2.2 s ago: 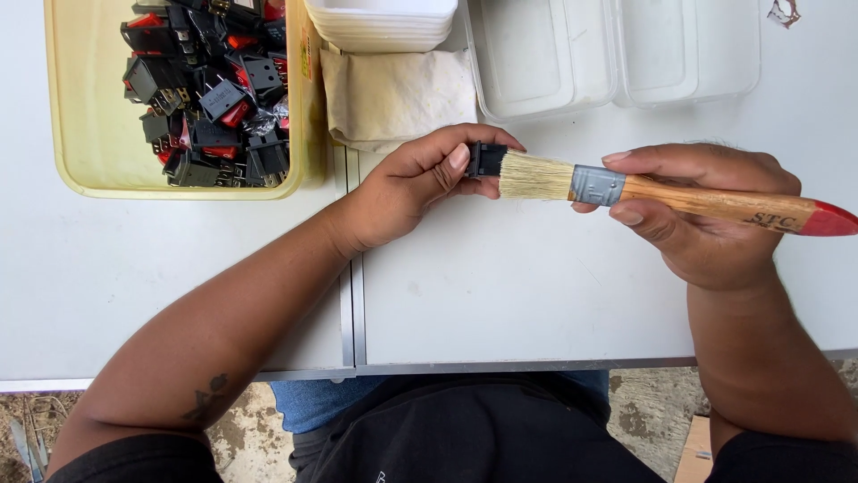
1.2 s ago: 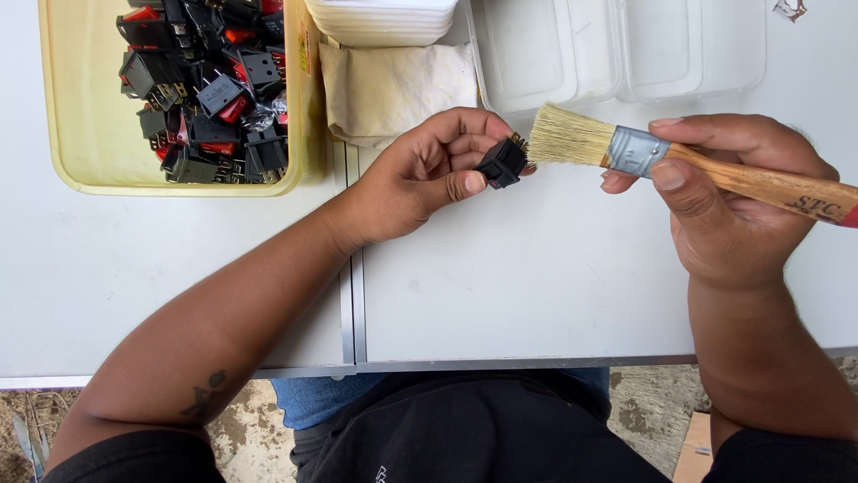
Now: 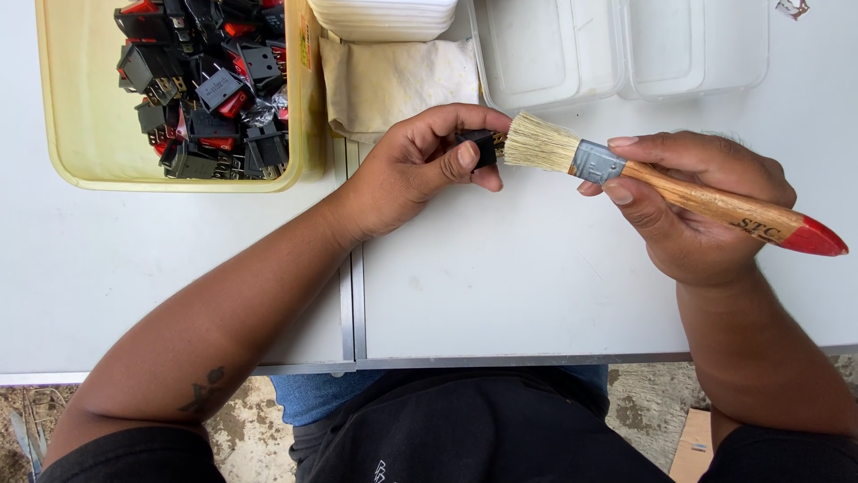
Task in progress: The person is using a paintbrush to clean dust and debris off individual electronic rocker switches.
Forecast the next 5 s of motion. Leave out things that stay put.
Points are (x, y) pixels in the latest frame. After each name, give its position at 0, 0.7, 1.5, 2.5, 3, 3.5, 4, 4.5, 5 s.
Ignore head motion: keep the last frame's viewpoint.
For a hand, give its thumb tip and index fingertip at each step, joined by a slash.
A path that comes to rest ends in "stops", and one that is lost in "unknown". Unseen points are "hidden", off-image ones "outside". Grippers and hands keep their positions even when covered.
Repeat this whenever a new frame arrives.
wooden paintbrush with red tip: (666, 185) (671, 189) (633, 209) (607, 197) (566, 265) (600, 233) (614, 252) (595, 230) (612, 240)
black rocker switch: (480, 148) (489, 164) (469, 149) (463, 127) (468, 131) (467, 134) (472, 137) (475, 165) (482, 174)
left hand: (474, 151)/(506, 125) (477, 169)/(514, 134) (474, 172)/(483, 111) (459, 139)/(481, 89) (464, 147)/(484, 82) (466, 151)/(488, 90) (481, 158)/(492, 107) (503, 203)/(506, 111) (504, 213)/(512, 119)
right hand: (612, 184)/(625, 145) (613, 181)/(628, 144) (576, 202)/(599, 170) (551, 184)/(580, 162) (508, 253)/(524, 232) (545, 224)/(569, 200) (552, 238)/(568, 216) (551, 231)/(553, 213) (553, 252)/(559, 223)

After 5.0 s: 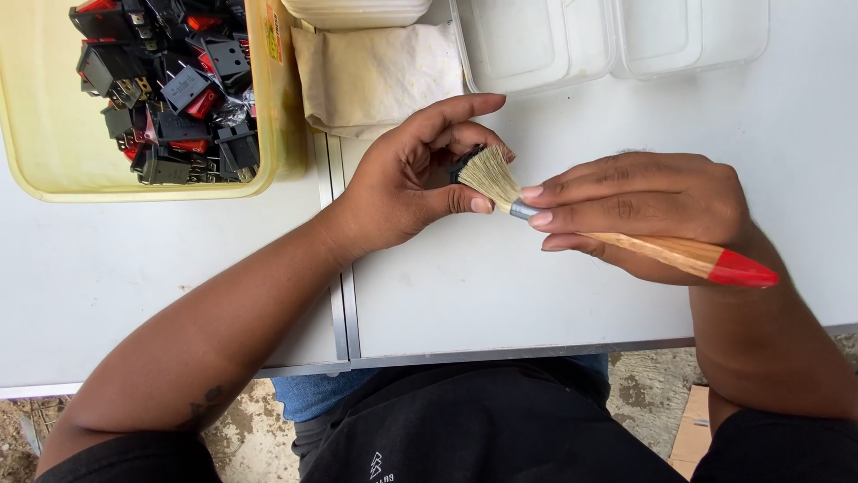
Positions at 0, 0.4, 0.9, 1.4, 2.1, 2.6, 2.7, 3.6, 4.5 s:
wooden paintbrush with red tip: (603, 231) (567, 222) (563, 236) (591, 265) (627, 199) (615, 204) (574, 239) (566, 272) (566, 271)
left hand: (491, 206)/(496, 104) (485, 204)/(495, 106) (479, 205)/(506, 116) (478, 209)/(505, 114) (477, 211)/(500, 124) (478, 208)/(503, 117) (477, 206)/(507, 112) (481, 212)/(505, 110) (477, 201)/(494, 90)
right hand: (543, 245)/(547, 215) (541, 227)/(530, 216) (532, 244)/(517, 225) (557, 264)/(531, 261) (570, 211)/(583, 238) (570, 222)/(591, 250) (546, 257)/(572, 284) (521, 264)/(539, 280) (512, 263)/(532, 284)

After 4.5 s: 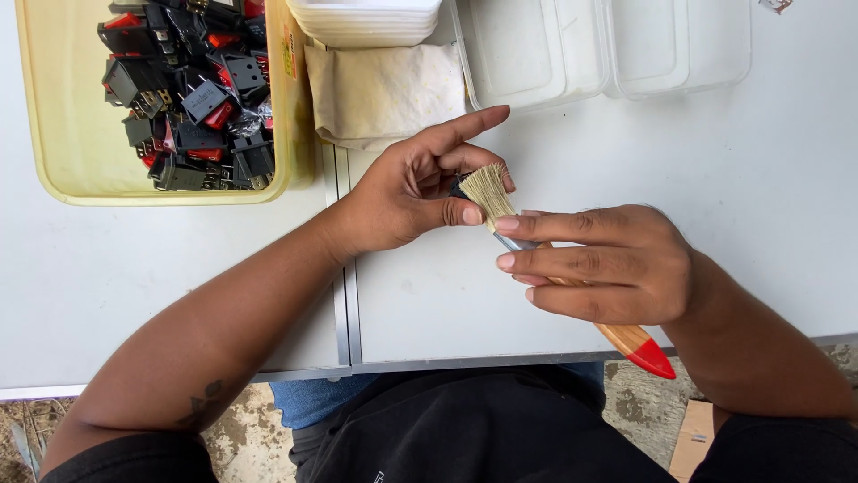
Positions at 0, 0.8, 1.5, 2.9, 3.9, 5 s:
wooden paintbrush with red tip: (566, 278) (622, 266) (579, 284) (597, 274) (547, 284) (585, 299)
black rocker switch: (464, 189) (480, 199) (468, 202) (472, 180) (467, 167) (462, 165)
left hand: (481, 211)/(499, 108) (482, 230)/(503, 109) (483, 230)/(497, 106) (479, 212)/(493, 165) (472, 199)/(504, 125) (467, 200)/(499, 124)
right hand: (514, 269)/(533, 290) (564, 262)/(573, 282) (529, 290)/(543, 297) (541, 272)/(553, 282) (511, 281)/(532, 294) (540, 298)/(545, 305)

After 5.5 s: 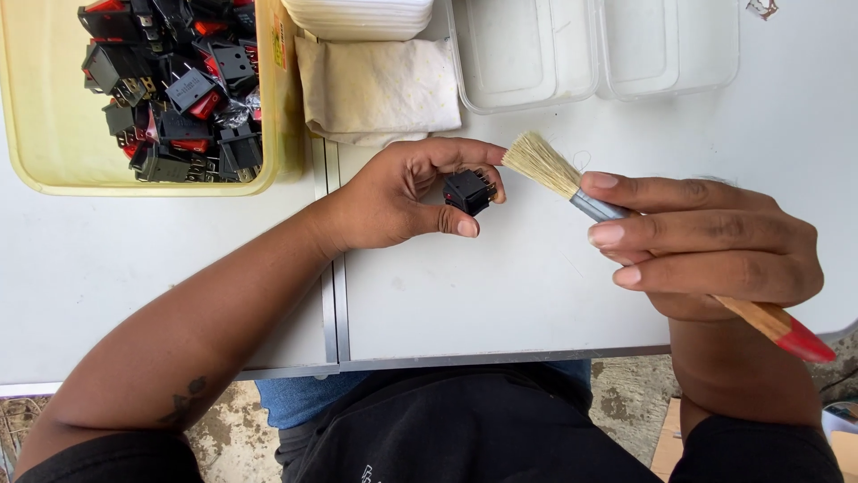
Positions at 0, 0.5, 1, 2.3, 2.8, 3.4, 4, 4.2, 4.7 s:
wooden paintbrush with red tip: (660, 248) (626, 290) (577, 271) (622, 262) (600, 296) (594, 317) (693, 195) (693, 184) (679, 185)
black rocker switch: (468, 190) (473, 199) (464, 203) (466, 188) (467, 188) (466, 179) (472, 211) (469, 194) (468, 189)
left hand: (478, 237)/(509, 162) (478, 236)/(513, 159) (477, 239)/(511, 147) (478, 237)/(509, 150) (475, 230)/(502, 152) (476, 224)/(504, 151) (486, 259)/(514, 189) (489, 241)/(510, 134) (482, 240)/(500, 153)
right hand: (603, 264)/(612, 269) (568, 306)/(577, 309) (541, 287)/(542, 288) (575, 278)/(580, 276) (544, 302)/(553, 305) (554, 336)/(573, 340) (681, 208)/(692, 188) (678, 192)/(689, 173) (651, 196)/(656, 186)

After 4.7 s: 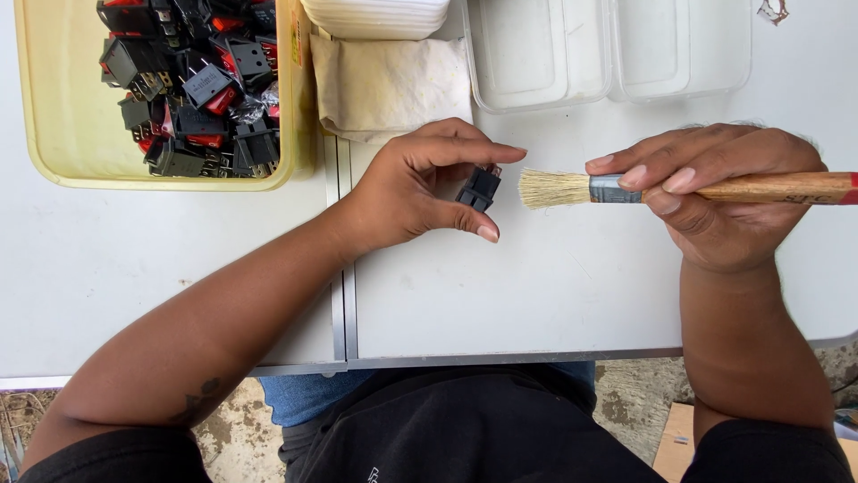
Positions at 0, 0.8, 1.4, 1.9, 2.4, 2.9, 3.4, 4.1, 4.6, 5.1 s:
wooden paintbrush with red tip: (690, 188) (676, 203) (641, 282) (647, 252) (618, 259) (686, 266) (557, 275) (671, 151) outside outside
black rocker switch: (479, 189) (494, 220) (491, 216) (489, 216) (480, 213) (487, 208) (475, 185) (581, 82) outside outside
left hand: (491, 240)/(511, 154) (500, 265)/(512, 204) (504, 260)/(499, 200) (503, 259)/(485, 197) (501, 250)/(476, 196) (506, 251)/(478, 195) (489, 231)/(463, 178) (510, 236)/(498, 186) (502, 228)/(496, 214) (504, 226)/(497, 212)
right hand: (663, 198)/(667, 189) (598, 180)/(615, 187) (582, 290)/(584, 279) (577, 256)/(586, 248) (549, 271)/(559, 260) (647, 284)/(637, 270) (479, 246)/(481, 245) (579, 114)/(590, 63) outside outside

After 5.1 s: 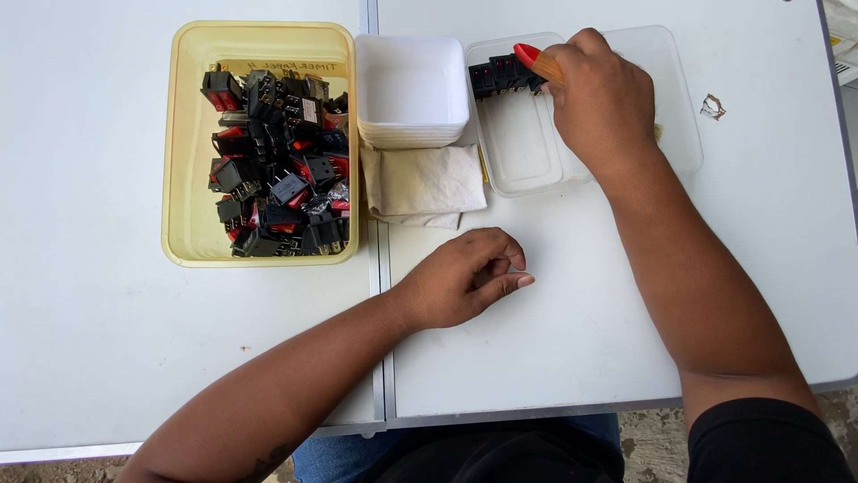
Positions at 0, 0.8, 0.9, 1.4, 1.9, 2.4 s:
wooden paintbrush with red tip: (579, 89) (584, 90) (592, 89) (547, 81) (544, 70) (679, 156)
right hand: (554, 89)/(551, 66) (549, 85)/(567, 82) (547, 86)/(568, 74) (495, 113)/(510, 35) (485, 98)/(496, 47) (623, 106)/(620, 92)

